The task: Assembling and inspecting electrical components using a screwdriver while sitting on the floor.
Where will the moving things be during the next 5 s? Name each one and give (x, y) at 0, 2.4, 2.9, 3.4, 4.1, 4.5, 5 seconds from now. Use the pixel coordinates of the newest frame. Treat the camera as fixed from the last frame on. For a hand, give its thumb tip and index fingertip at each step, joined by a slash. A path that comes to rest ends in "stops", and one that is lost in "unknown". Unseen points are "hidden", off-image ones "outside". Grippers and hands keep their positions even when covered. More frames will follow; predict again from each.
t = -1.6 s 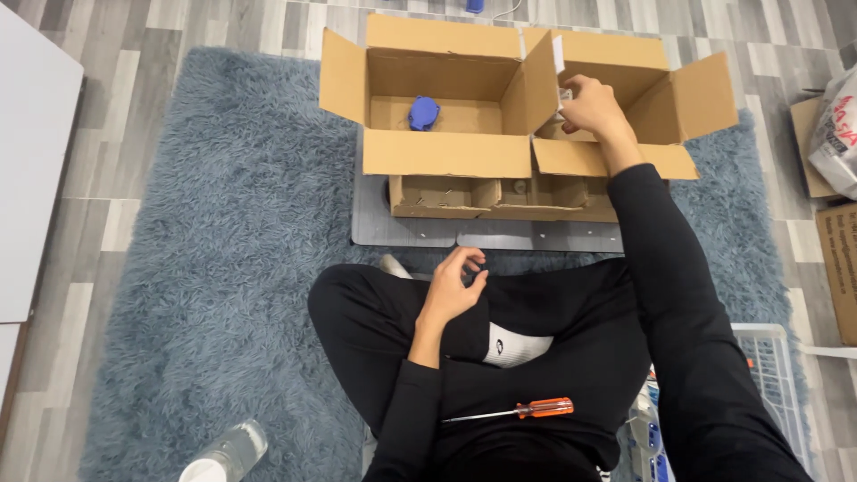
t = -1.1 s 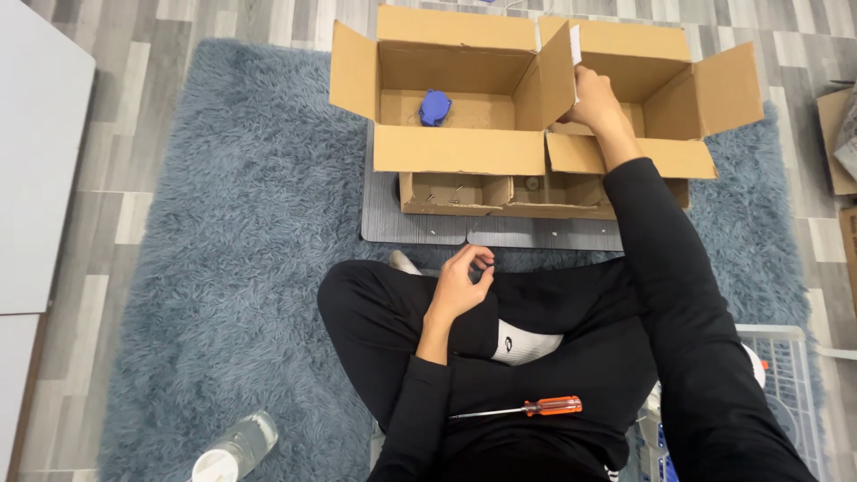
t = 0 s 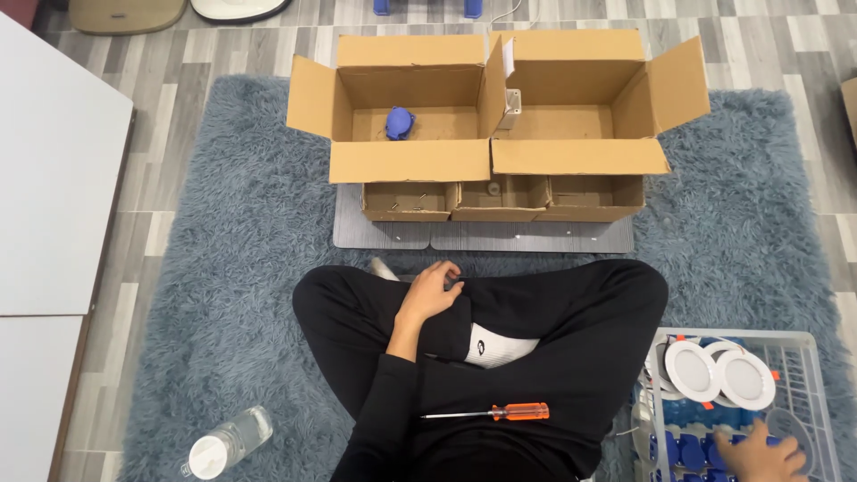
white socket with blue cover: hidden hidden hidden hidden (752, 449) (614, 264) (474, 250)
left hand: (458, 287)/(456, 275) (463, 291)/(459, 279) (462, 294)/(458, 281) (462, 296)/(457, 283) (462, 292)/(457, 277) (484, 279)/(483, 262) (470, 254)/(466, 230)

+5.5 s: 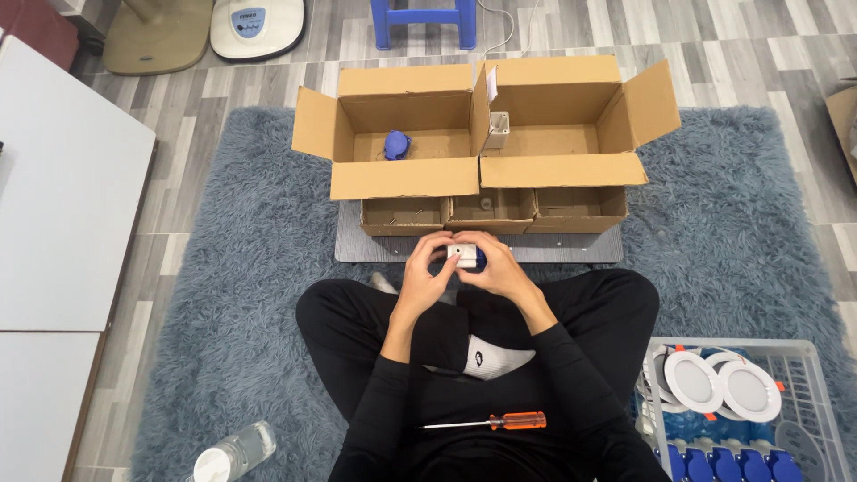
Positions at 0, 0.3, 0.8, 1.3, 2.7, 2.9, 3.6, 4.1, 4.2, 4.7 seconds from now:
left hand: (457, 257)/(455, 241) (457, 255)/(459, 242) (468, 251)/(453, 247) (459, 253)/(462, 244) (458, 257)/(462, 244) (458, 255)/(459, 243) (481, 233)/(485, 214) (475, 263)/(473, 247) stops
right hand: (458, 272)/(454, 241) (457, 273)/(458, 241) (458, 274)/(460, 242) (459, 274)/(461, 241) (456, 274)/(460, 242) (457, 273)/(460, 242) (455, 275)/(466, 244) (463, 271)/(465, 236) (474, 275)/(478, 242) (527, 421)/(519, 415)

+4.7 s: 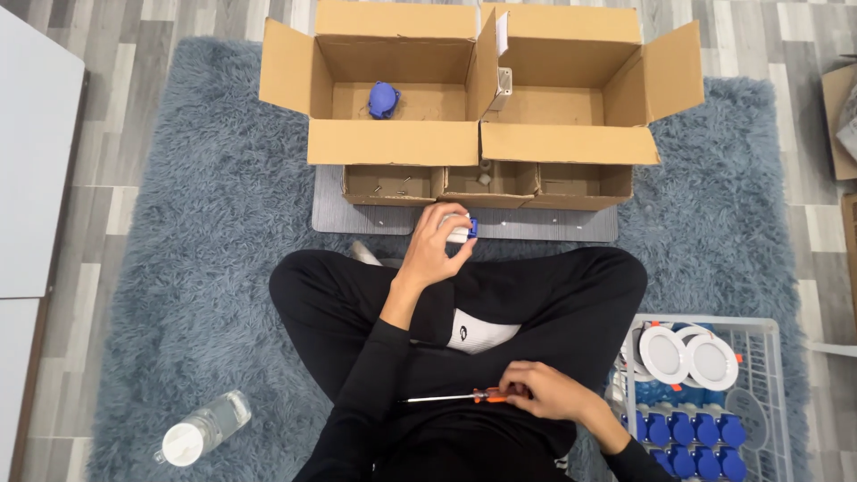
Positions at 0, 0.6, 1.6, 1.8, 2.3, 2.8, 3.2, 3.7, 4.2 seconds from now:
orange-handled screwdriver: (477, 396) (517, 334) (551, 263) stops
right hand: (515, 402)/(507, 396) (547, 334)/(538, 325) (589, 267)/(580, 257) (589, 264)/(578, 256) (584, 262)/(569, 257) (573, 269)/(573, 259) (573, 264)/(573, 252) stops

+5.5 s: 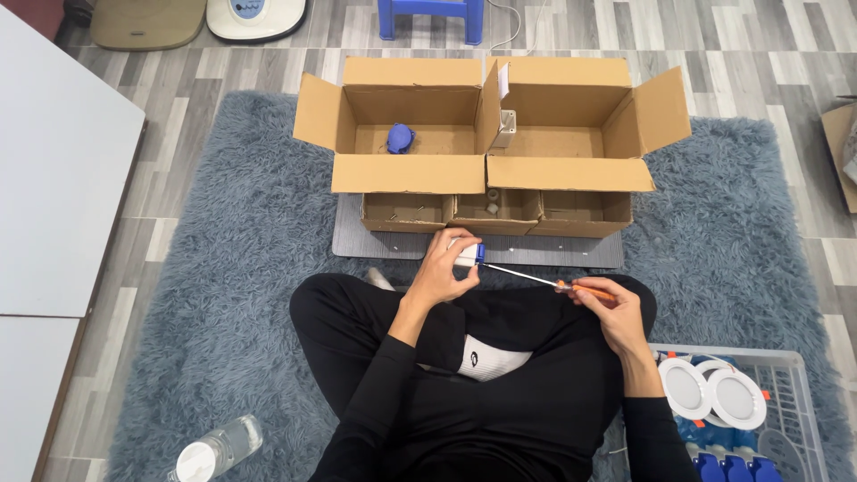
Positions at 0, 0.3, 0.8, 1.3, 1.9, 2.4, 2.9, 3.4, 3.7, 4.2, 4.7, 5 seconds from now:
orange-handled screwdriver: (557, 285) (557, 285) (558, 283) (557, 282) (559, 279) (559, 280) (564, 277) (561, 277) (561, 276) stops
left hand: (477, 271)/(481, 241) (477, 271)/(481, 240) (477, 271)/(481, 241) (476, 269)/(481, 239) (475, 268)/(480, 236) (477, 266)/(479, 237) (480, 258)/(486, 239) (452, 223)/(454, 220) (423, 205)/(421, 207) (470, 265)/(469, 231) (466, 267)/(476, 237) (463, 271)/(479, 249)
right hand: (578, 292)/(579, 280) (585, 282)/(576, 280) (587, 277)/(577, 276) (585, 281)/(578, 275) (581, 291)/(584, 275) (587, 285)/(584, 278) (592, 284)/(588, 275) (592, 285)/(587, 275) (593, 286)/(587, 276) (590, 282)/(585, 266) (595, 277)/(585, 265) (598, 275)/(586, 268)

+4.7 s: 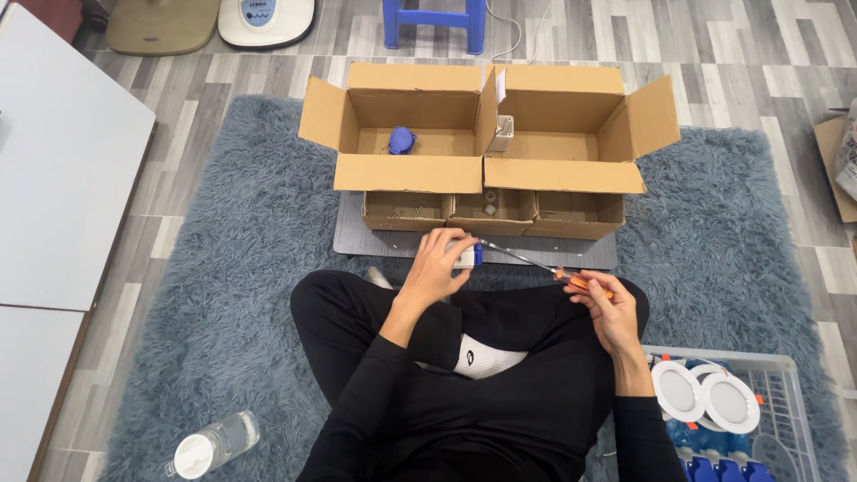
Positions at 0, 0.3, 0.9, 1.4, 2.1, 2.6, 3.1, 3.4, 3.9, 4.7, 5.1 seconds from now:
orange-handled screwdriver: (553, 270) (554, 277) (550, 279) stops
left hand: (466, 270)/(476, 240) (463, 274)/(479, 252) (474, 275)/(472, 261) (475, 263)/(470, 262) (475, 262)/(476, 253) stops
right hand: (593, 281)/(583, 270) (596, 279)/(585, 272) (590, 281)/(581, 275) (587, 280)/(577, 275) (575, 284)/(568, 277) (577, 277)/(563, 282) (576, 277)/(562, 278) (569, 288)/(571, 275) (571, 284)/(572, 267) (576, 277)/(565, 274) (566, 287)/(564, 275)

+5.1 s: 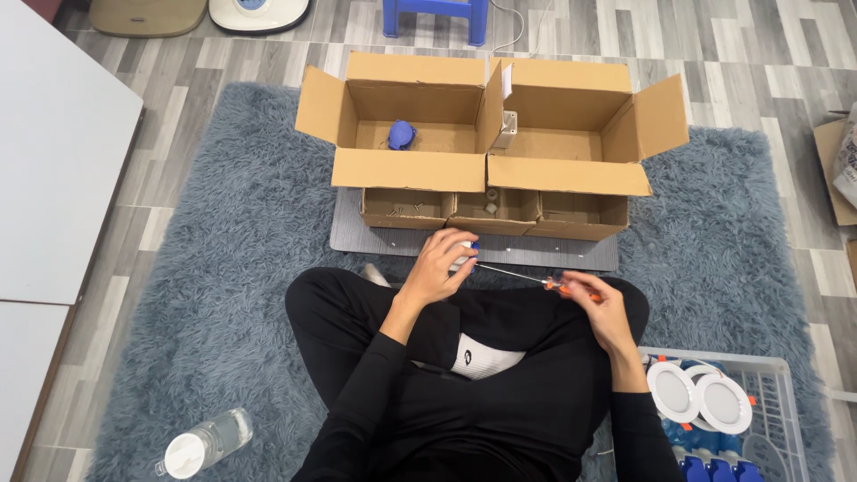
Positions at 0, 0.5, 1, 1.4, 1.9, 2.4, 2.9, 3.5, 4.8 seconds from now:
left hand: (476, 260)/(475, 255) (473, 265)/(475, 255) (469, 267)/(474, 257) (470, 269)/(475, 257) (471, 269)/(475, 257) (471, 269)/(474, 256) (472, 267)/(474, 254) (473, 254)/(477, 252) (472, 263)/(474, 232)
right hand: (566, 288)/(565, 275) (562, 289)/(567, 273) (566, 290)/(572, 270) (578, 282)/(574, 274) (579, 282)/(570, 277) (573, 290)/(573, 275) (580, 287)/(578, 278) (589, 287)/(583, 278) (593, 284)/(584, 273)

